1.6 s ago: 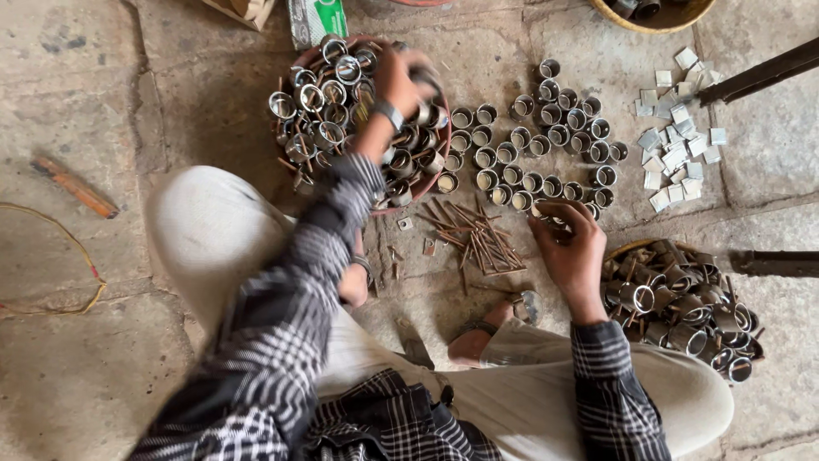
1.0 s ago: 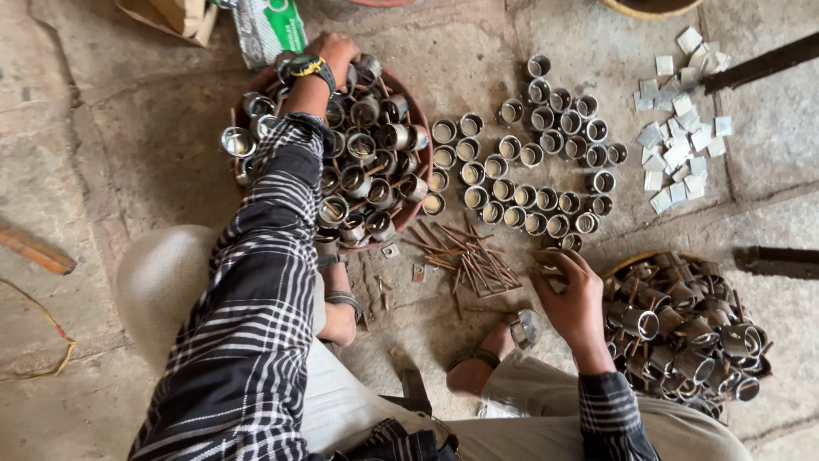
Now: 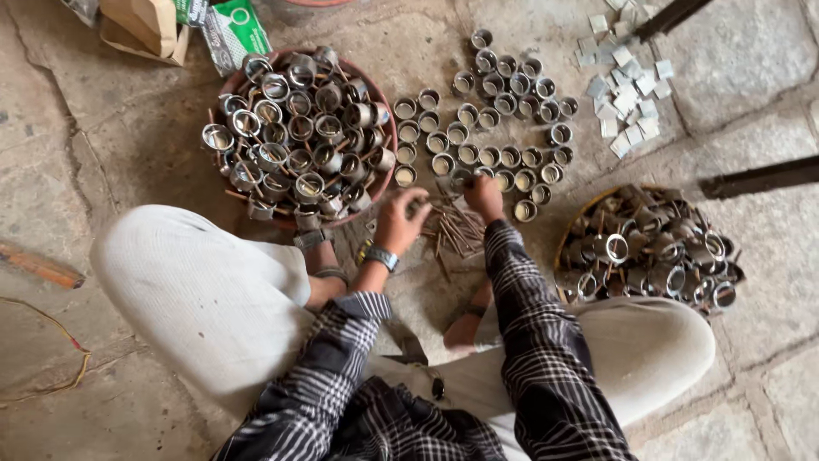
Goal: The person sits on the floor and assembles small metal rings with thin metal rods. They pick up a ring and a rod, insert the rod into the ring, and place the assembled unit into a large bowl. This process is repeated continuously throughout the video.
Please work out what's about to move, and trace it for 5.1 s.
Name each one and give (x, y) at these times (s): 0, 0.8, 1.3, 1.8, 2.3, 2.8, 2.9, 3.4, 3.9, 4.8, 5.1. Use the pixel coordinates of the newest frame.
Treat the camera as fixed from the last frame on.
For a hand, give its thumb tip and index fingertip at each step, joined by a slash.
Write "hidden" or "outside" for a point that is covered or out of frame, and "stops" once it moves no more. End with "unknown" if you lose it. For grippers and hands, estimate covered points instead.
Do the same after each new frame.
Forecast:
short steel ring: (462, 181) (406, 190) (422, 194) (416, 191) (418, 192) (453, 204) (454, 205) (458, 209) (448, 228) (376, 199) (339, 202)
thin rusty metal rod: hidden hidden hidden (466, 211) (457, 216) (467, 219) (467, 219) (466, 217) (448, 204) (383, 193) (347, 198)
left hand: (429, 204)/(426, 191) (400, 179)/(403, 179) (429, 204)/(417, 193) (428, 201)/(413, 191) (431, 201)/(421, 189) (459, 213)/(453, 204) (460, 214)/(456, 207) (463, 218)/(458, 210) (454, 208)/(455, 190) (474, 205)/(458, 185) (457, 198)/(443, 178)
right hand: (460, 182)/(461, 180) (454, 230)/(456, 228) (438, 230)/(436, 222) (471, 212)/(477, 213) (473, 241)/(473, 238) (474, 234)/(476, 231) (475, 233)/(477, 230) (477, 232)/(480, 231) (464, 234)/(471, 234) (397, 200)/(392, 201) (354, 196)/(350, 198)

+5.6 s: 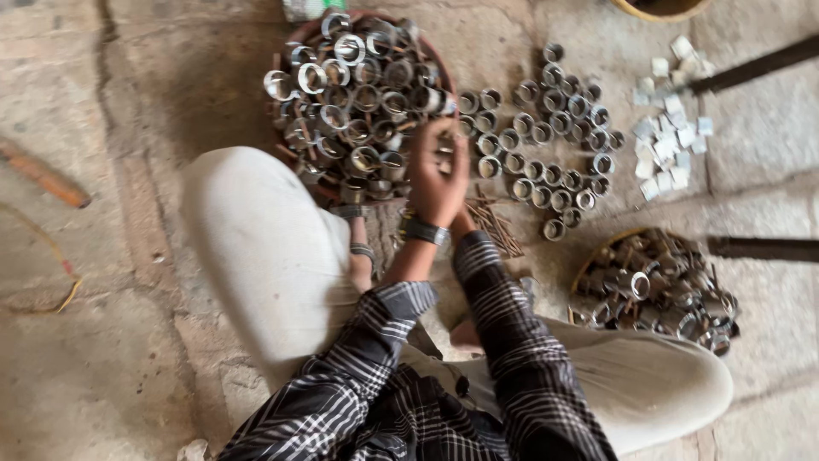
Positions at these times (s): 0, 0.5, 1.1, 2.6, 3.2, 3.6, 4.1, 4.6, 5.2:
short steel ring: (488, 166) (488, 166) (473, 183) (490, 162) (519, 185) (523, 185) (517, 186) (523, 189) (518, 197)
thin rusty metal rod: hidden hidden hidden (529, 220) (550, 236) (557, 238) (552, 237) (549, 234) (519, 195)
left hand: (461, 136)/(455, 124) (459, 153)/(456, 145) (472, 192)/(469, 170) (502, 199)/(493, 185) (530, 220)/(525, 204) (536, 224)/(535, 206) (533, 224)/(531, 209) (536, 227)/(538, 211) (523, 204)/(517, 191)
right hand: (430, 177)/(424, 177) (474, 196)/(479, 182) (482, 186)/(479, 177) (552, 259)/(550, 251) (561, 257)/(562, 250) (565, 260)/(568, 252) (560, 259)/(561, 253) (561, 255)/(560, 248) (534, 236)/(538, 233)

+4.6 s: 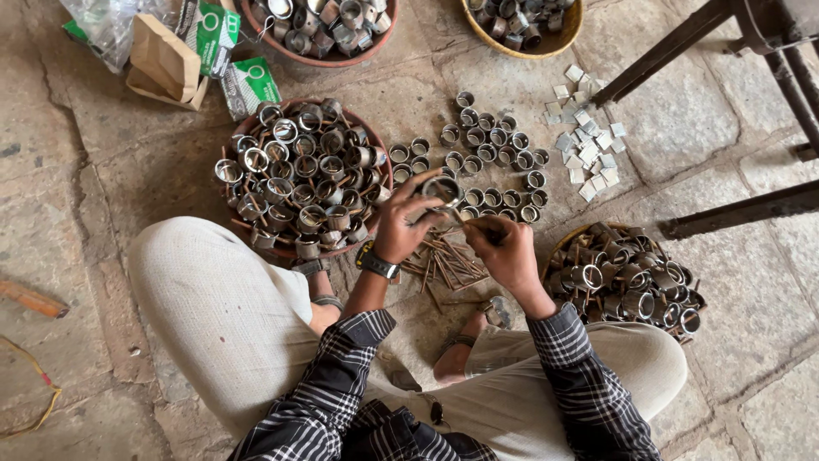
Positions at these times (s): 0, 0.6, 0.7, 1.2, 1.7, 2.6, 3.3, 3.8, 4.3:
short steel ring: (442, 192) (441, 204) (437, 206) (418, 212) (373, 170) hidden hidden hidden hidden
thin rusty metal rod: (456, 214) (434, 195) (432, 197) (417, 209) (373, 168) hidden hidden hidden hidden
short steel ring: hidden (390, 208) (390, 208) (390, 208) (390, 208) (392, 213) (381, 175) (393, 179) (398, 176)
thin rusty metal rod: hidden hidden hidden hidden hidden hidden hidden (429, 240) (430, 217)
left hand: (448, 214)/(444, 199) (439, 201)/(433, 192) (435, 202)/(431, 195) (421, 209)/(413, 200) (324, 181)/(315, 179) (358, 181)/(356, 176) (388, 181)/(387, 177) (407, 195)/(392, 183) (411, 193)/(397, 182)
right hand: (470, 229)/(469, 224) (450, 223)/(454, 221) (450, 220)/(453, 218) (428, 214)/(428, 210) (382, 170)/(388, 173) (399, 219)/(397, 214) (415, 257)/(431, 256) (432, 250)/(431, 242) (449, 250)/(442, 233)

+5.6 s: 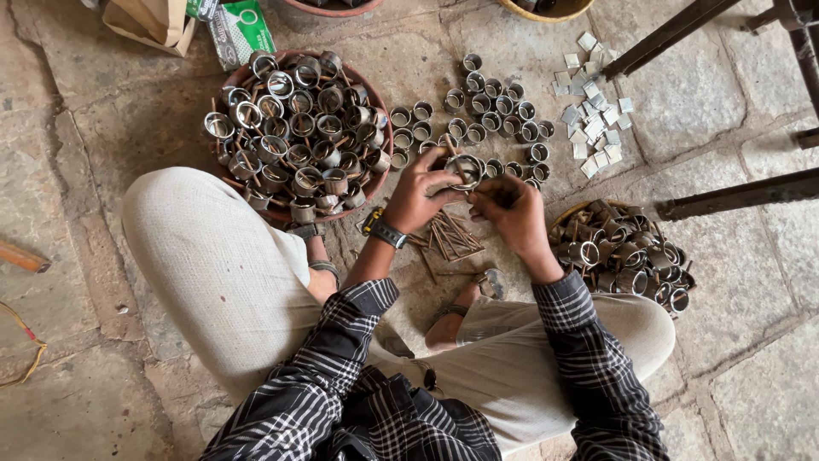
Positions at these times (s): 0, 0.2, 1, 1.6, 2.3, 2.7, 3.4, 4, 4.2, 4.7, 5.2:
short steel ring: (463, 172) (464, 172) (414, 133) (329, 80) hidden hidden hidden hidden hidden hidden hidden
thin rusty metal rod: (458, 161) (460, 164) (415, 133) (334, 84) hidden hidden hidden hidden hidden hidden hidden
short steel ring: hidden hidden hidden hidden (406, 169) (420, 168) (388, 140) (402, 131) (413, 123) (421, 149) (444, 166)
thin rusty metal rod: hidden hidden hidden hidden hidden hidden (398, 201) (427, 153) (446, 149) (448, 192) (457, 198)
left hand: (460, 193)/(459, 180) (463, 195)/(460, 181) (275, 117)/(250, 110) (266, 110)/(246, 107) (351, 118)/(344, 114) (415, 177)/(409, 153) (378, 146)/(376, 143) (399, 136)/(395, 133) (416, 141)/(410, 129) (427, 171)/(423, 156) (447, 186)/(446, 172)
right hand: (476, 196)/(478, 189) (486, 186)/(485, 177) (413, 141)/(421, 131) (325, 97)/(326, 79) (408, 179)/(407, 170) (443, 174)/(435, 167) (393, 220)/(402, 216) (439, 173)/(436, 163) (463, 184)/(458, 164) (464, 225)/(461, 201) (467, 219)/(465, 199)

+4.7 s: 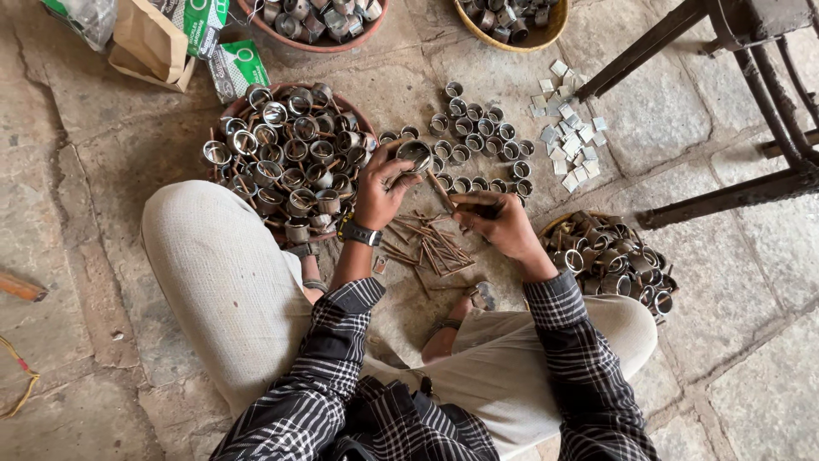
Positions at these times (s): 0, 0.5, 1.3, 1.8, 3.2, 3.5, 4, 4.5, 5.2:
short steel ring: (413, 158) (435, 169) (450, 176) (432, 174) (322, 97) (323, 100) (345, 94) (332, 101) (331, 96)
thin rusty metal rod: (440, 191) (448, 196) (447, 176) (441, 178) (343, 121) (341, 122) (357, 110) (346, 121) (344, 119)
left hand: (420, 177)/(416, 163) (438, 190)/(437, 177) (454, 203)/(455, 189) (446, 203)/(443, 172) (321, 156)/(309, 155) (323, 157)/(311, 156) stops
right hand: (457, 219)/(452, 199) (459, 213)/(455, 196) (466, 202)/(469, 195) (457, 184)/(458, 176) (347, 125)/(351, 114) (345, 125)/(352, 114) (370, 116)/(373, 108) (362, 126)/(363, 118) (353, 124)/(359, 118)

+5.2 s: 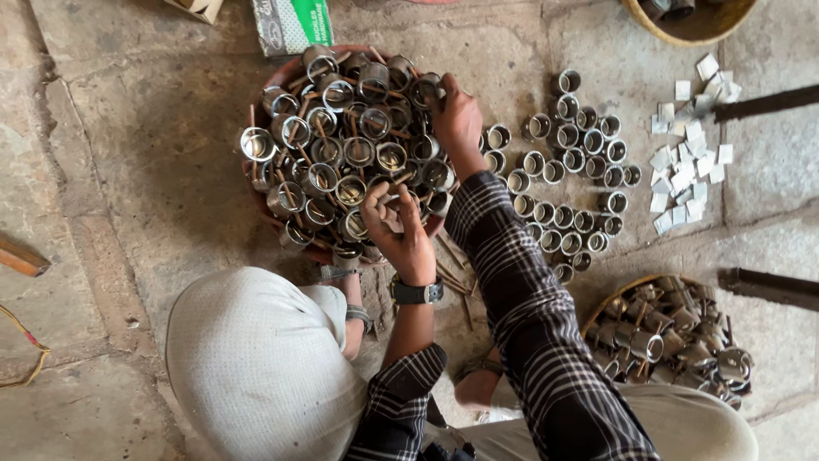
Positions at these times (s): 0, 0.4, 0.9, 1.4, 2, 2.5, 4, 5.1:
short steel ring: (500, 189) (500, 189) (499, 243) (547, 339) (567, 386) (549, 358) outside outside
thin rusty metal rod: hidden hidden hidden hidden hidden (537, 279) (563, 362) (568, 317)
left hand: (406, 192)/(388, 185) (411, 203)/(395, 193) (483, 236)/(477, 214) (506, 267)/(493, 254) (502, 275)/(507, 262) (513, 271)/(505, 254) (541, 332)/(541, 319) (562, 340)/(572, 296)
right hand: (434, 96)/(444, 88) (508, 173)/(512, 165) (493, 226)/(492, 213) (511, 236)/(516, 227) (501, 238)/(500, 233) (548, 304)/(549, 281) (582, 387)/(582, 370) (602, 352)/(596, 331)

